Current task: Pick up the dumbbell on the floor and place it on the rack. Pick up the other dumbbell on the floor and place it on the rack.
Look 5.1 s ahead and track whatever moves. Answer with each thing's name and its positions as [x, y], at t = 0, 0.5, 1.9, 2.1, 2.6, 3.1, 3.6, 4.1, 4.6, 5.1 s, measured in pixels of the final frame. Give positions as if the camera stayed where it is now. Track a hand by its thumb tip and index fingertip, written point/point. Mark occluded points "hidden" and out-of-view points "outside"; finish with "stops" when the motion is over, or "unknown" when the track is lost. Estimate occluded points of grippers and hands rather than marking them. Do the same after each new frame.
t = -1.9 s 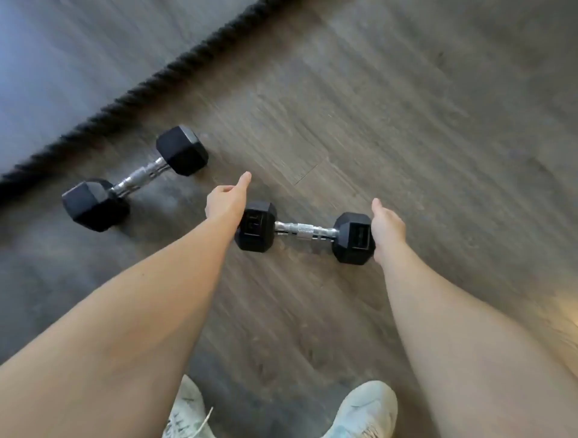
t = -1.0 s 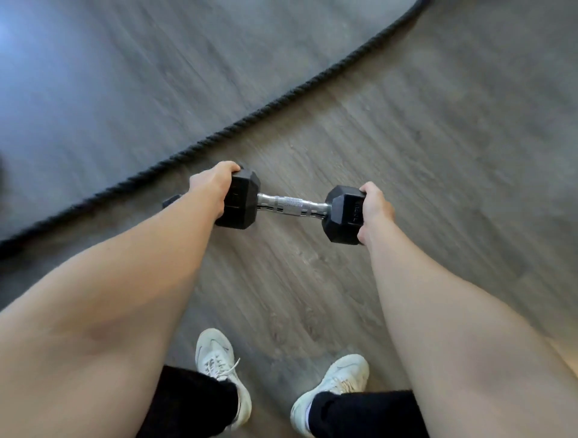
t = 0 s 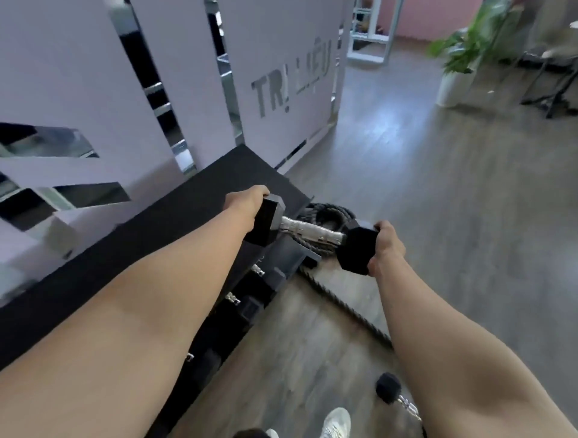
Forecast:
small black hex dumbbell: [312, 232] [170, 248] [153, 293] stops
small black hex dumbbell: [409, 407] [409, 407] [409, 407] [409, 407] [409, 407] [409, 407] [409, 407] [412, 410] [431, 363] [347, 212]
left hand: [264, 191]/[252, 201] [128, 215]/[116, 230] [133, 205]/[130, 214] [168, 167]/[169, 175] [384, 221]/[372, 201] [508, 364]/[485, 324] [414, 385]/[391, 363] [405, 390]/[388, 381] [421, 335]/[391, 327] [325, 177]/[281, 178]
right hand: [364, 222]/[364, 231] [218, 228]/[223, 238] [198, 208]/[194, 209] [224, 173]/[222, 179] [422, 252]/[439, 236] [541, 387]/[572, 376] [444, 411]/[452, 422] [442, 416]/[444, 429] [469, 361]/[469, 374] [398, 199]/[397, 219]

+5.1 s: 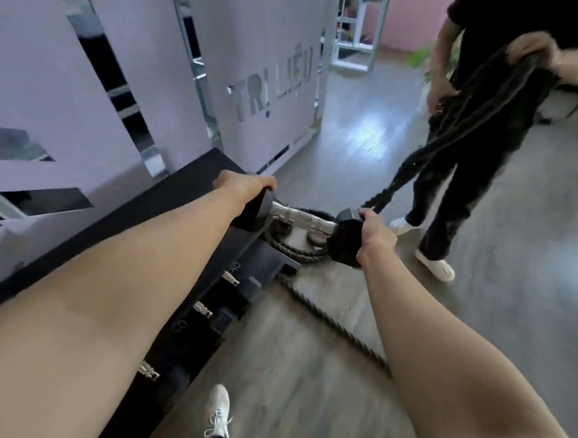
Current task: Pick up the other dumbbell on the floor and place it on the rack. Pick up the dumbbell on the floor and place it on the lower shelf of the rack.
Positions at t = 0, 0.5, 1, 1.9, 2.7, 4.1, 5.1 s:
small black hex dumbbell: [303, 219] [154, 211] [163, 236] [178, 247] stops
left hand: [280, 183]/[237, 183] [136, 181]/[116, 187] [151, 213]/[133, 216] [151, 165]/[137, 161] unknown
right hand: [358, 206]/[361, 226] [193, 204]/[208, 223] [192, 227]/[208, 248] [173, 167]/[193, 165] outside unknown

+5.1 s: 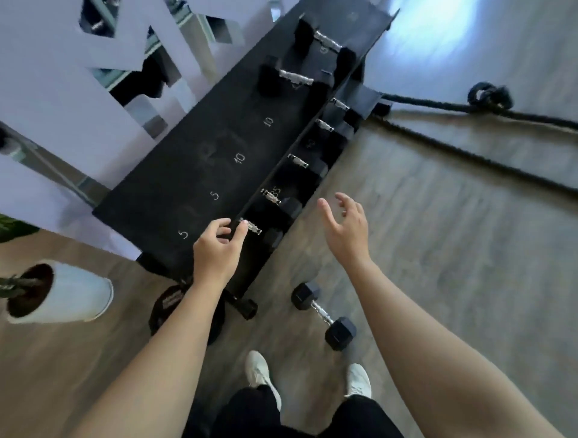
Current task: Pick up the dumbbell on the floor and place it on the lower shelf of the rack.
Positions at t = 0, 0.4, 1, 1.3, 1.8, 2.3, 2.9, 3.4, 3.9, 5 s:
large black hex dumbbell: [322, 313] [322, 313] [322, 313] [322, 314] [321, 314] [320, 314] [283, 279] [234, 255] [228, 256] [225, 259]
left hand: [247, 220]/[238, 220] [286, 234]/[281, 226] [315, 284]/[312, 275] [314, 282]/[311, 282] [313, 287]/[310, 292] [312, 287]/[310, 290] [268, 253]/[264, 258] [213, 232]/[213, 238] [208, 233]/[205, 238] [207, 232]/[204, 239]
right hand: [323, 202]/[335, 196] [347, 242]/[358, 243] [350, 310]/[355, 312] [353, 321]/[353, 321] [347, 323]/[346, 326] [346, 323]/[346, 326] [314, 281]/[313, 283] [262, 252]/[260, 257] [252, 251]/[251, 246] [240, 258]/[239, 259]

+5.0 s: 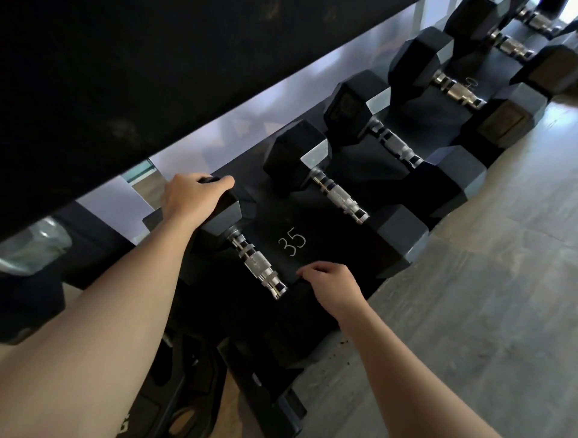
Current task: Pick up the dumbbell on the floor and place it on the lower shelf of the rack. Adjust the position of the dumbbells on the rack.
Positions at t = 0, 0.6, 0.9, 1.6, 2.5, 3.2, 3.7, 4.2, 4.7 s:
left hand: [232, 176]/[219, 196] [234, 175]/[210, 197] [235, 174]/[211, 199] [239, 175]/[213, 185] unknown
right hand: [303, 270]/[296, 273] [302, 276]/[303, 280] [309, 280]/[307, 283] [311, 266]/[307, 273] unknown

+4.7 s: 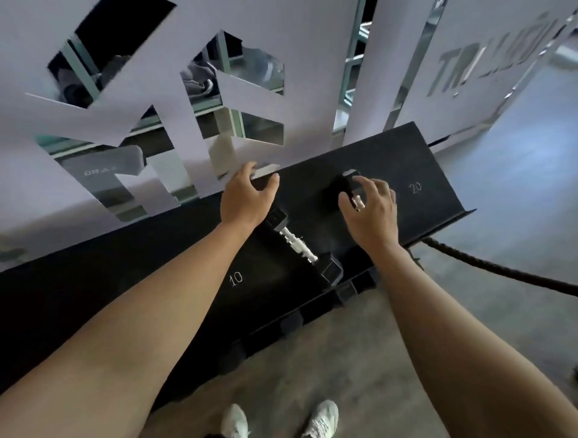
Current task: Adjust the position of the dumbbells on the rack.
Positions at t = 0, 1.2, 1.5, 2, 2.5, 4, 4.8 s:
small black hex dumbbell: [360, 205] [360, 205] [360, 205] [360, 205] [360, 205] [364, 214] [376, 208]
left hand: [275, 172]/[258, 165] [291, 196]/[286, 208] [298, 195]/[291, 202] [295, 195]/[284, 196] [306, 188]/[293, 184] [365, 169]/[354, 171] [364, 163]/[347, 163]
right hand: [343, 192]/[354, 177] [331, 251]/[328, 263] [328, 259]/[327, 270] [326, 258]/[325, 266] [367, 213]/[363, 214] [385, 226]/[382, 237] [386, 186]/[384, 205]

